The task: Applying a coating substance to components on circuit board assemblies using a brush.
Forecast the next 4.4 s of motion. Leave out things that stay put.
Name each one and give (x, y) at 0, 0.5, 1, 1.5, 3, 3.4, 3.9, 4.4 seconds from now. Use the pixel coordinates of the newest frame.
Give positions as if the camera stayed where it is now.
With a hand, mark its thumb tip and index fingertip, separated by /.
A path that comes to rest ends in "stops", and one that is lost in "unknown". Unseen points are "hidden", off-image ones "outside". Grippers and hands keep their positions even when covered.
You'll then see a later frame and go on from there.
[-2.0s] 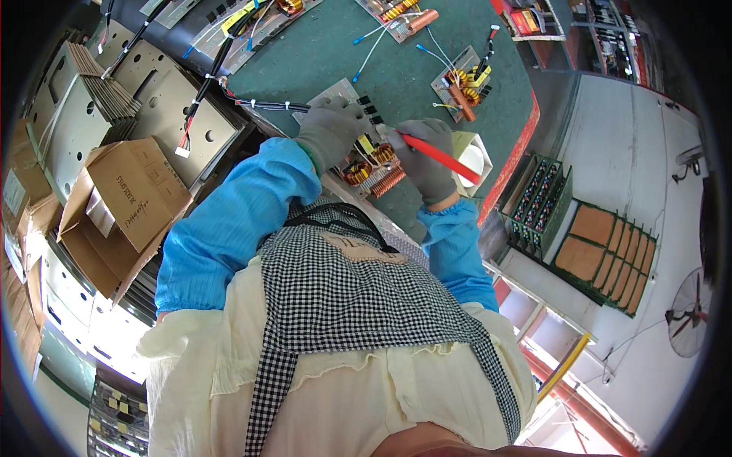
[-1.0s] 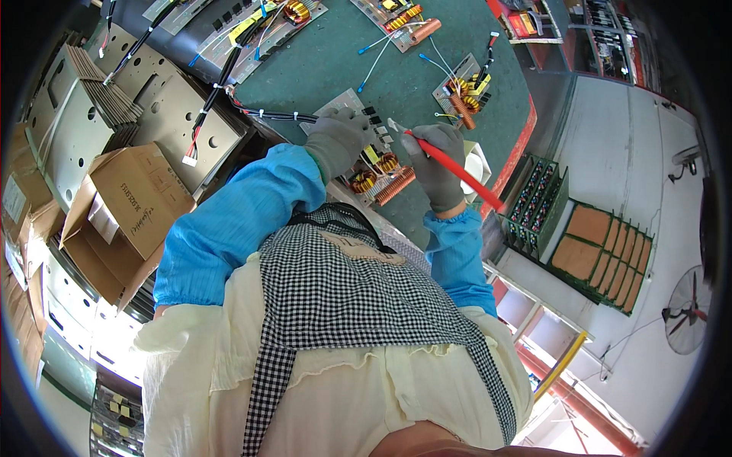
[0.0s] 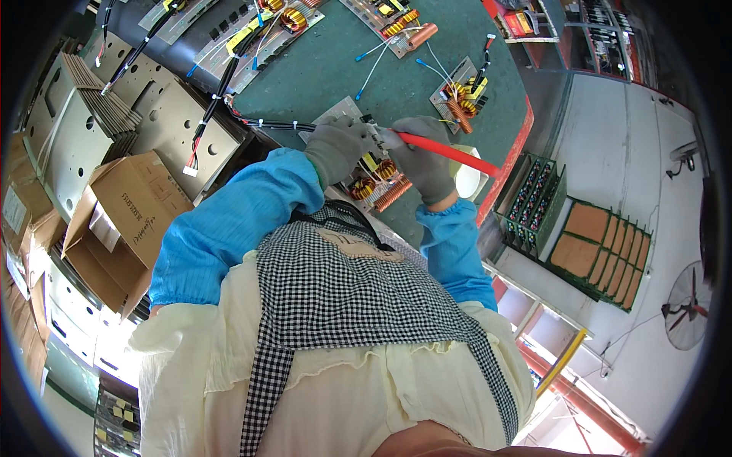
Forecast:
red-handled brush: (435, 147) (446, 142) (424, 137) (470, 142) (500, 22) outside (544, 62) (535, 241)
left hand: (345, 173)/(363, 146) (347, 169)/(362, 146) (344, 175)/(364, 147) (347, 157)/(354, 140) unknown
right hand: (387, 132)/(399, 132) (392, 128)/(404, 129) (381, 122)/(395, 122) (419, 118)/(426, 116) (495, 11)/(485, 17) outside (542, 51)/(538, 52) (541, 223)/(537, 219)

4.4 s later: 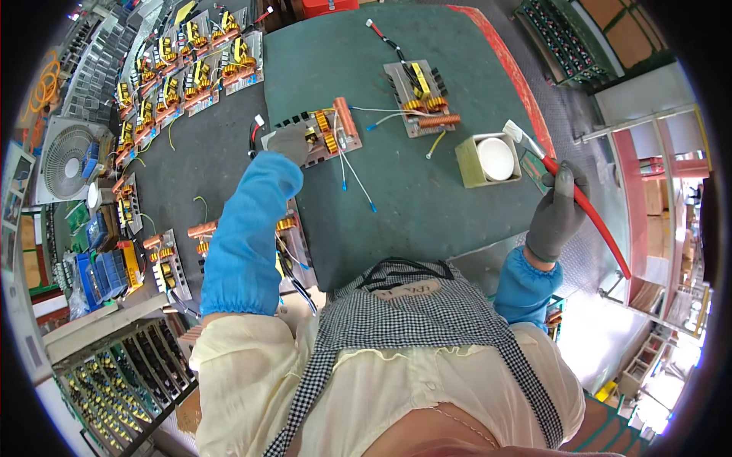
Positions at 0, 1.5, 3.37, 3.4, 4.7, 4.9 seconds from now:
red-handled brush: (574, 192) (546, 197) (420, 186) (423, 184) (413, 164) (417, 158)
circuit board with copper coils: (312, 136) (403, 217) (404, 241) stops
left hand: (310, 148)/(304, 133) (451, 207)/(451, 221) (395, 253)/(387, 232) (395, 253)/(387, 232) (398, 253)/(386, 238) (399, 255)/(387, 238)
right hand: (564, 172)/(561, 164) (521, 183)/(526, 171) (398, 214)/(402, 206) (397, 213)/(401, 205) (402, 159)/(393, 166) (405, 153)/(397, 161)

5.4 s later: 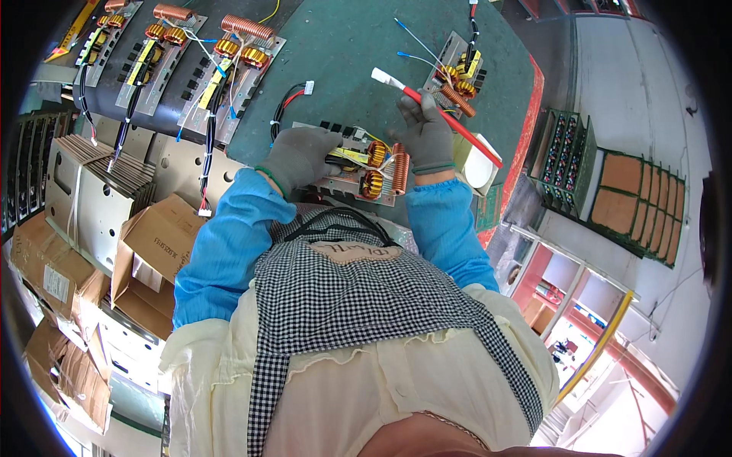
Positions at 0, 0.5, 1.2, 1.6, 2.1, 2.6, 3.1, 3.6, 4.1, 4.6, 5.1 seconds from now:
red-handled brush: (438, 112) (427, 105) (424, 99) (419, 100) (410, 94) (400, 88) (391, 92) (377, 91) (381, 92) (553, 214) (511, 208)
circuit board with copper coils: (349, 162) (349, 162) (351, 161) (351, 162) (349, 161) (348, 163) (346, 163) (346, 163) (345, 163) (360, 133) (362, 124)
left hand: (333, 171)/(332, 147) (336, 172)/(333, 147) (343, 168)/(335, 144) (343, 167)/(331, 142) (340, 168)/(332, 144) (339, 171)/(332, 146) (337, 172)/(330, 149) (339, 171)/(333, 150) (335, 172)/(332, 146) (345, 141)/(333, 116) (348, 140)/(339, 111)
right hand: (428, 99)/(419, 94) (371, 120)/(373, 113) (368, 114)/(373, 109) (365, 120)/(371, 116) (358, 108)/(361, 106) (351, 118)/(355, 114) (344, 113)/(347, 111) (331, 118)/(338, 109) (337, 117)/(343, 110) (533, 177)/(538, 176) (493, 177)/(502, 173)

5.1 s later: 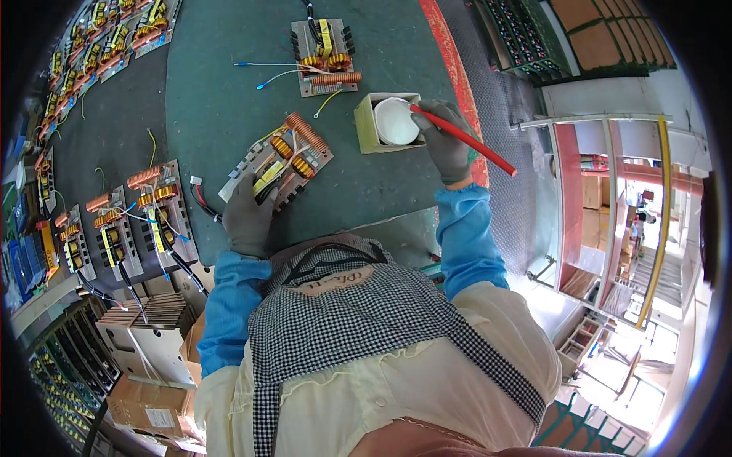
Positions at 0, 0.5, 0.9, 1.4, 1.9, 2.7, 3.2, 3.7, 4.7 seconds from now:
red-handled brush: (455, 133) (436, 170) (362, 156) (358, 156) (352, 165) (342, 186) (355, 173) (348, 189) (337, 215)
right hand: (413, 119)/(419, 107) (398, 161)/(405, 145) (308, 173)/(313, 173) (313, 179)/(323, 177) (305, 183)/(315, 179) (286, 195)/(297, 191) (310, 186)/(317, 181) (290, 201)/(300, 195) (292, 215)/(295, 209)

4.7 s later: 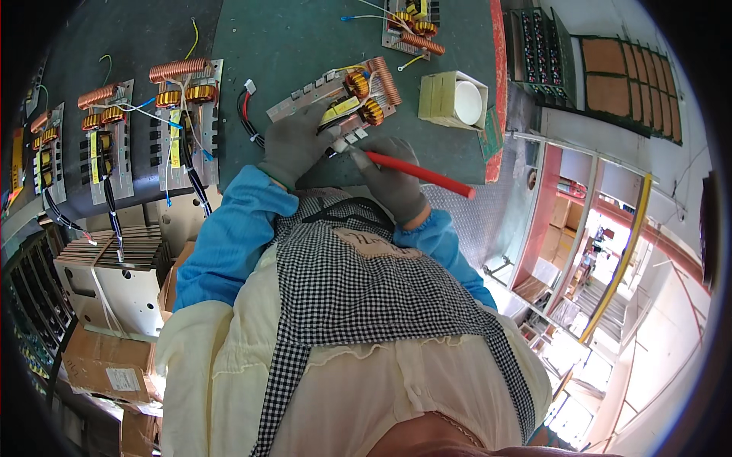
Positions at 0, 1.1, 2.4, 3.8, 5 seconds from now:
red-handled brush: (408, 168) (409, 153) (419, 150) (514, 80) (517, 74)
left hand: (336, 131)/(326, 104) (337, 130)/(328, 102) (357, 121)/(341, 97) unknown
right hand: (358, 155)/(363, 150) (352, 153)/(354, 149) (367, 147)/(371, 142) (518, 61)/(497, 52) (522, 61)/(501, 47)

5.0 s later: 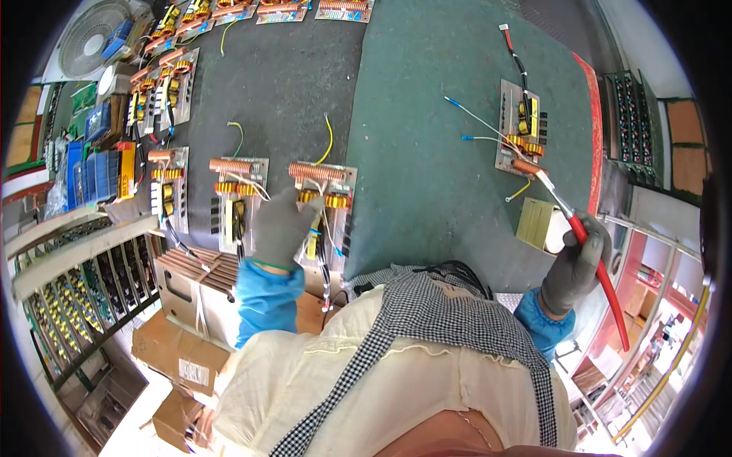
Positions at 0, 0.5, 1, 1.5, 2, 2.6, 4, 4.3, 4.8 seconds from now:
red-handled brush: (589, 251) (592, 305) (596, 296) (576, 267) (580, 291) (558, 273) (531, 249) (521, 264) (524, 281)
circuit board with copper coils: (320, 217) (326, 216) (326, 238) (435, 234) (435, 221) (450, 223) stops
left hand: (320, 205)/(299, 196) (338, 216)/(316, 217) (319, 242)/(316, 227) (431, 238)/(435, 218) (434, 236)/(427, 209) (448, 242)/(438, 223) (451, 246)/(442, 227) stops
right hand: (596, 241)/(585, 217) (594, 287)/(590, 275) (585, 274)/(588, 267) (563, 248)/(566, 238) (570, 273)/(581, 266) (515, 263)/(519, 262) (484, 256)/(488, 251) (478, 264)/(483, 260) (480, 277)/(486, 274)

